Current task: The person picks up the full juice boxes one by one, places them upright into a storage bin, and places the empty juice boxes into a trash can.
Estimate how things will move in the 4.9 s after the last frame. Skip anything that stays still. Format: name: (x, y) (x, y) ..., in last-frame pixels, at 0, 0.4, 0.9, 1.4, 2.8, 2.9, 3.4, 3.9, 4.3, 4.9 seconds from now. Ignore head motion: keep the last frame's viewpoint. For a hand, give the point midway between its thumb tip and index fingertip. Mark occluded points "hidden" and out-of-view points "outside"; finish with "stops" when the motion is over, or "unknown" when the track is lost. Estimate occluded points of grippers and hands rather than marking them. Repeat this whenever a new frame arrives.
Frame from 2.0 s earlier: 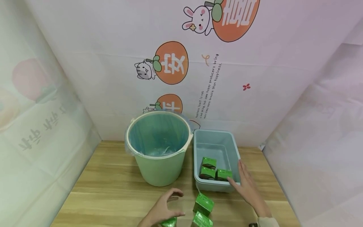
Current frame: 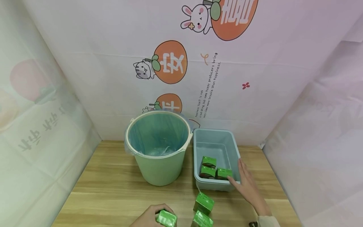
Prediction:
green juice box: (167, 220) (167, 219) (167, 217) (169, 210) (188, 186) (190, 185) (198, 173) (210, 164) (218, 160) (226, 156)
left hand: (176, 220) (176, 221) (176, 217) (179, 209) (199, 184) (201, 182) (208, 169) (220, 159) (229, 157) (236, 153)

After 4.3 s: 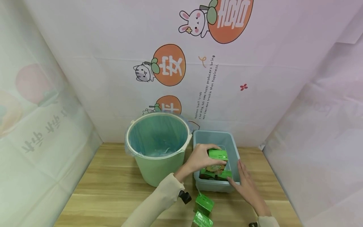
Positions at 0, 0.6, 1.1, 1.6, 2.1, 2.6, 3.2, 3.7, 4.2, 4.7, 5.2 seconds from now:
green juice box: (217, 160) (224, 156) (226, 153) (229, 155) (230, 158) (228, 160) (228, 164) stops
left hand: (228, 157) (235, 153) (236, 151) (239, 152) (239, 155) (237, 159) (234, 165) (233, 165) stops

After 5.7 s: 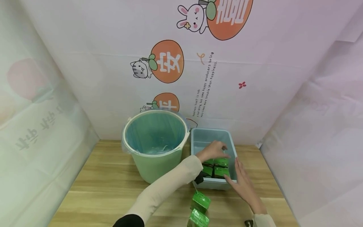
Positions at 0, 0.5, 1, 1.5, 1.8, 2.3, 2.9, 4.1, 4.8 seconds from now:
left hand: (233, 153) (235, 149) (224, 143) (193, 130) (173, 130) (149, 135) (143, 137) stops

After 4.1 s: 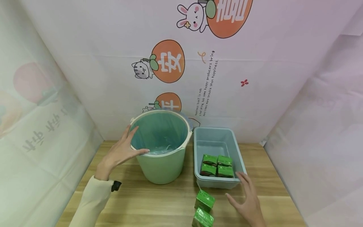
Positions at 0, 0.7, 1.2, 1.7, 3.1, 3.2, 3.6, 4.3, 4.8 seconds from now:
green juice box: (202, 219) (202, 219) (203, 218) (203, 219) (203, 192) (203, 188) (194, 152) (175, 130) (170, 135)
right hand: (234, 183) (207, 215) (205, 217) (204, 218) (207, 185) (206, 183) (199, 145) (177, 122) (172, 118)

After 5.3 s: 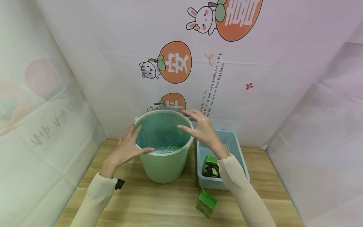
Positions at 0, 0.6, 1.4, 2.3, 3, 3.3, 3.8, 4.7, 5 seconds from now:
green juice box with straw: (206, 204) (206, 204) (206, 204) (207, 203) (210, 197) (211, 184) (205, 150) (180, 124) (174, 147)
right hand: (183, 119) (193, 134) (207, 181) (212, 200) (216, 190) (218, 178) (213, 143) (186, 116) (186, 112)

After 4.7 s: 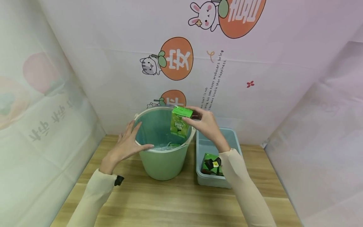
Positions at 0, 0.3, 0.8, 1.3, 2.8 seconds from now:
green juice box with straw: (181, 122) (174, 144) stops
right hand: (187, 114) (187, 109) (194, 114) (212, 128) (236, 161)

